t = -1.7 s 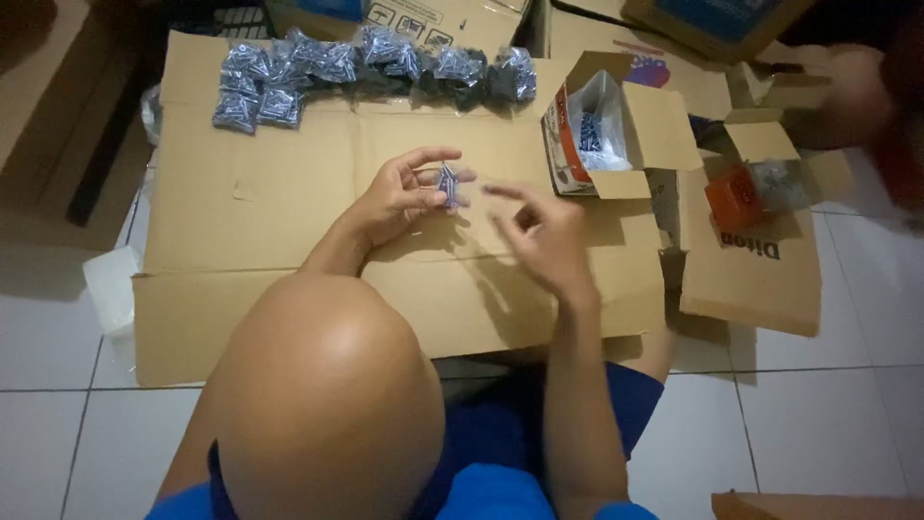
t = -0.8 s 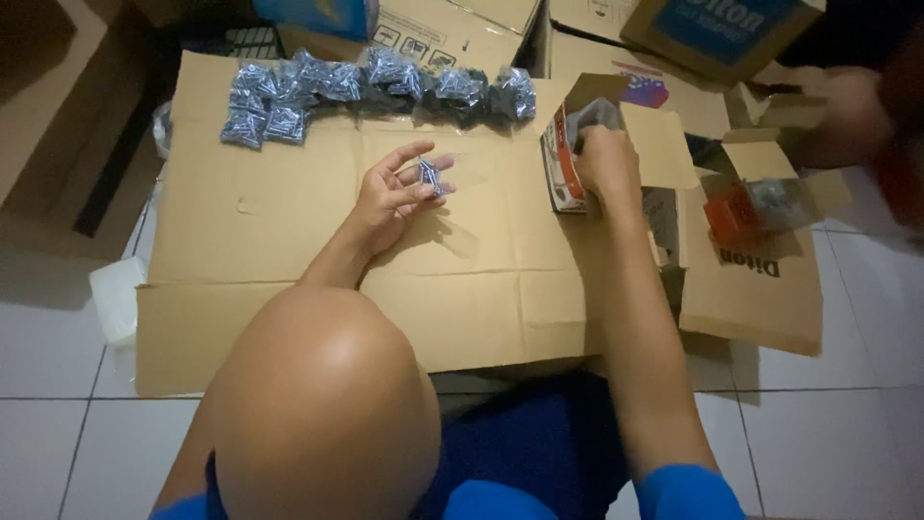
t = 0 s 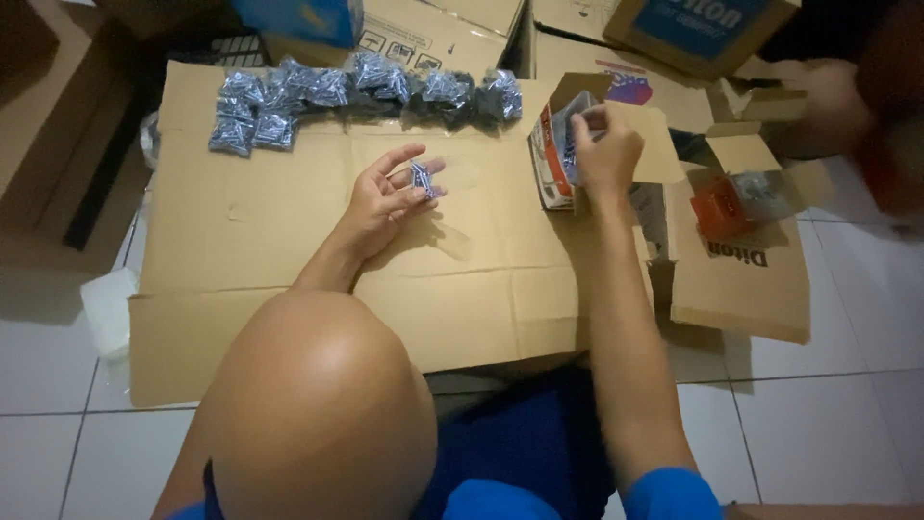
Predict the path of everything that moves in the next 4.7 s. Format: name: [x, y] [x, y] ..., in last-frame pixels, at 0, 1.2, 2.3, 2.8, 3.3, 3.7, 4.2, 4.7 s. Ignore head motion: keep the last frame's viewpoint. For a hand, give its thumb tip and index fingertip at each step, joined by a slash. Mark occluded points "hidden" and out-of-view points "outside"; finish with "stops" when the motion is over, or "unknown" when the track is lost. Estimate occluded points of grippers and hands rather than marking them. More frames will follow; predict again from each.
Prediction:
small clear plastic bag of screws: [423, 179] [435, 195] [436, 196] [435, 193] [437, 196] [428, 199] [445, 208] [446, 212]
left hand: [424, 195]/[419, 147] [439, 215]/[447, 167] [437, 214]/[448, 168] [435, 214]/[448, 168] [435, 214]/[451, 167] [435, 221]/[453, 171] [440, 223]/[456, 176] [440, 222]/[454, 182]
right hand: [573, 119]/[580, 114] [447, 226]/[437, 204] [450, 227]/[440, 208] [452, 232]/[439, 208] [446, 231]/[437, 211] [449, 237]/[441, 205] [458, 242]/[449, 201] [451, 243]/[445, 208]

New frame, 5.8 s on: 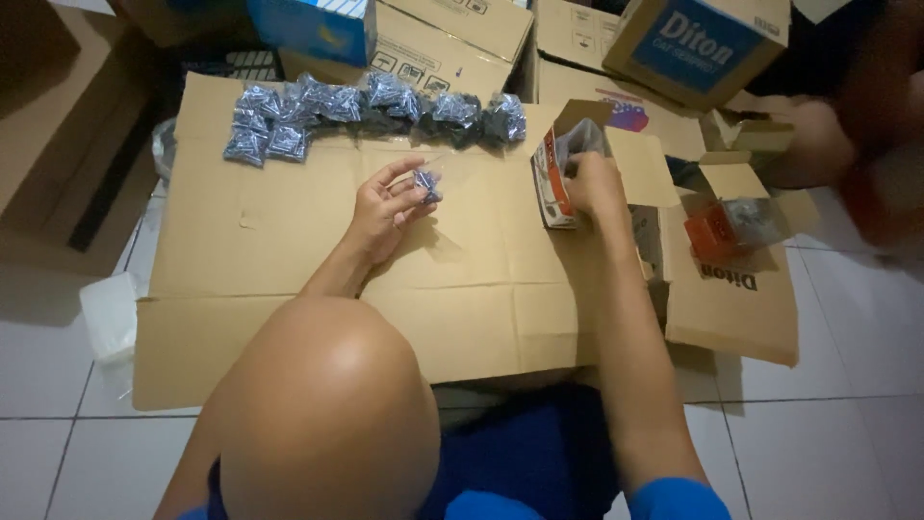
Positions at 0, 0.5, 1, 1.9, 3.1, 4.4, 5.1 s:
small clear plastic bag of screws: [429, 185] [429, 187] [432, 186] [433, 189] [436, 196] [443, 196] [442, 200]
left hand: [425, 191]/[417, 159] [426, 195]/[419, 161] [429, 195]/[424, 162] [431, 197]/[427, 163] [435, 204]/[430, 167] [441, 207]/[438, 169] [441, 209]/[441, 173]
right hand: [553, 181]/[558, 180] [570, 162]/[566, 165] [568, 162]/[568, 155] [574, 161]/[568, 151] [570, 165]/[568, 161] [500, 199]/[487, 191] [456, 220]/[444, 194]

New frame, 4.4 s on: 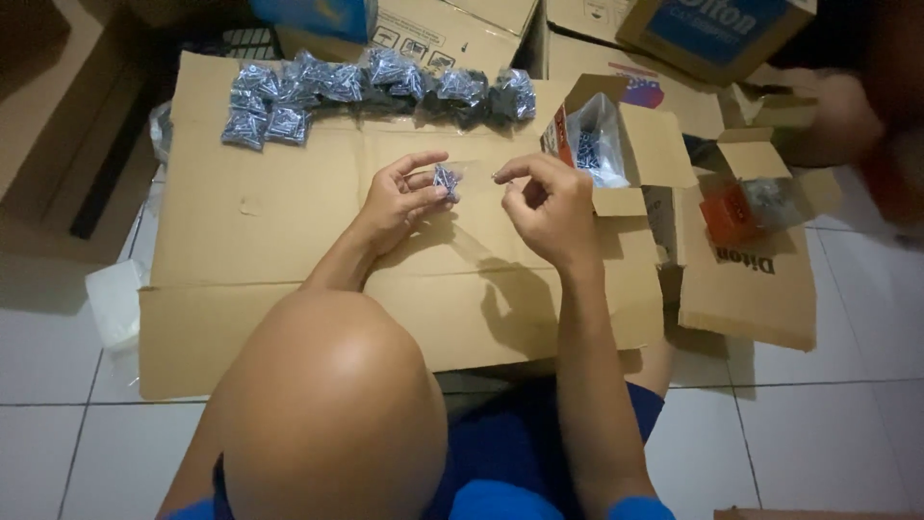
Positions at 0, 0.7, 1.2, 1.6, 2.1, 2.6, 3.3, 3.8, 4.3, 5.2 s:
small clear plastic bag of screws: [448, 182] [446, 187] [445, 185] [406, 145] [416, 156] [419, 164] [434, 173] [439, 175] [442, 179] [428, 170]
left hand: [446, 194]/[443, 153] [446, 196]/[445, 157] [448, 200]/[447, 158] [408, 156]/[395, 128] [426, 179]/[407, 132] [419, 165]/[409, 140] [448, 195]/[430, 150] [448, 202]/[437, 150] [448, 197]/[445, 154] [415, 152]/[423, 143]
right hand: [508, 185]/[494, 177] [462, 209]/[449, 180] [468, 209]/[447, 189] [612, 163]/[598, 156] [570, 166]/[577, 162] [577, 148]/[576, 139] [487, 186]/[483, 176] [459, 193]/[447, 160] [463, 207]/[446, 170] [597, 158]/[587, 154]

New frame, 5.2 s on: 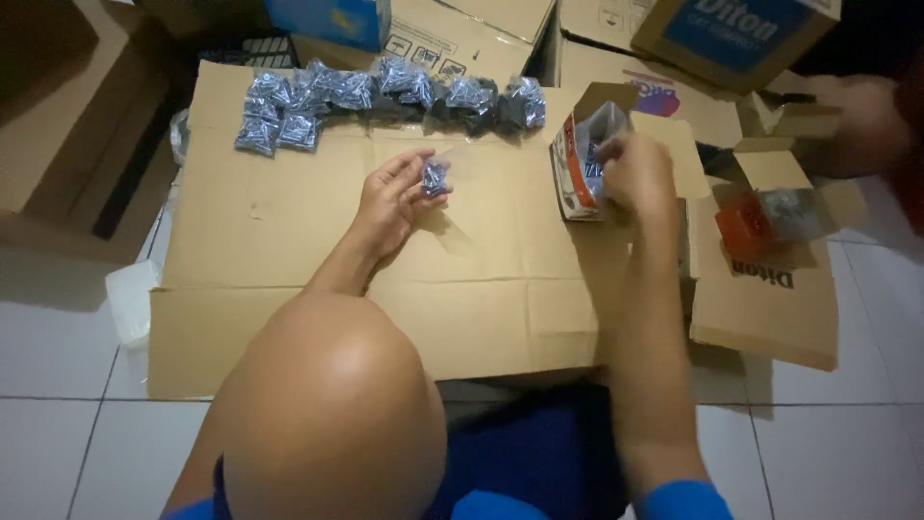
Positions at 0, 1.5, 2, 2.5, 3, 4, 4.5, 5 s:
small clear plastic bag of screws: [435, 178] [348, 256] [393, 201] [413, 187] [406, 188] [424, 208] [457, 204] [455, 209]
left hand: [421, 160]/[431, 151] [351, 267]/[337, 228] [388, 205]/[387, 177] [411, 193]/[407, 161] [409, 196]/[400, 161] [424, 219]/[419, 186] [457, 213]/[446, 179] [452, 222]/[442, 181]
right hand: [607, 167]/[596, 163] [587, 160]/[590, 161] [584, 166]/[588, 162] [587, 154]/[587, 143] [573, 146]/[577, 137] [512, 184]/[510, 171] [489, 189]/[492, 177] [477, 228]/[460, 209]

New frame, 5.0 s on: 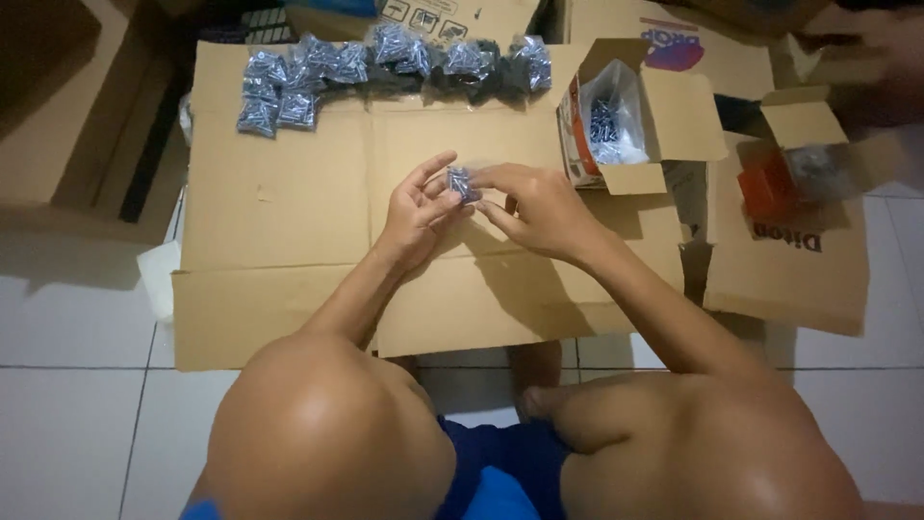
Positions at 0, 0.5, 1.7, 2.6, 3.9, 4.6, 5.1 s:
small clear plastic bag of screws: [462, 183] [464, 182] [455, 191] [415, 164] [486, 159] [489, 162] [491, 171]
left hand: [460, 196]/[450, 155] [468, 201]/[463, 160] [451, 189]/[460, 175] [408, 162]/[416, 148] [489, 156]/[494, 139] [489, 159]/[499, 136] [496, 171]/[507, 146]
right hand: [483, 203]/[466, 184] [487, 205]/[466, 185] [506, 182]/[499, 150] [597, 137]/[602, 136] [544, 155]/[540, 141] [527, 147]/[512, 138] [498, 210]/[492, 169]

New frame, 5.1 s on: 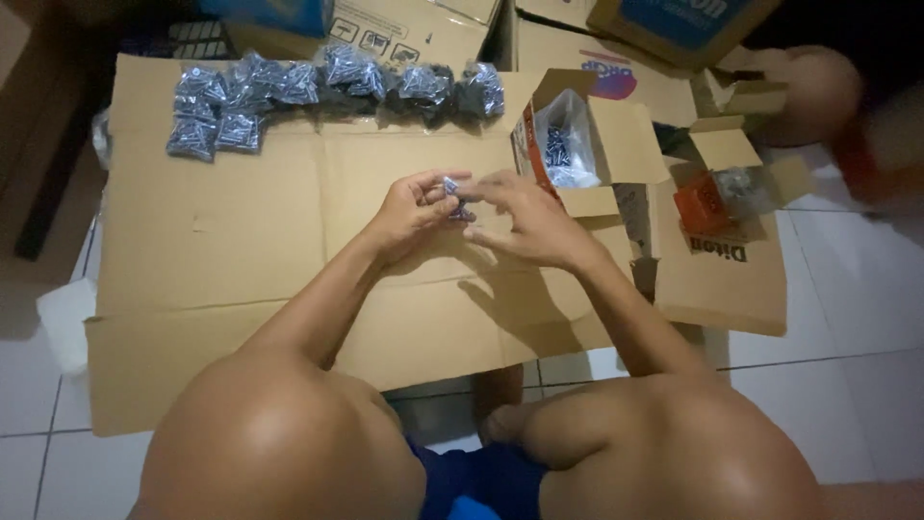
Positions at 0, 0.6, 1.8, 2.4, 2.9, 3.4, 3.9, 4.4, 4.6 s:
small clear plastic bag of screws: [455, 198] [454, 193] [457, 197] [454, 195] [448, 191] [446, 190] [375, 138] [376, 139] [381, 143]
left hand: [459, 198]/[467, 172] [456, 191]/[464, 171] [461, 191]/[469, 184] [457, 190]/[463, 176] [453, 187]/[461, 173] [450, 185]/[456, 170] [364, 132]/[374, 115] [367, 136]/[374, 115] [376, 141]/[384, 120]
right hand: [466, 238]/[457, 197] [473, 215]/[475, 205] [460, 227]/[458, 185] [462, 222]/[461, 191] [465, 230]/[454, 190] [465, 215]/[462, 175] [562, 159]/[558, 149] [546, 161]/[545, 148] [548, 147]/[545, 139]

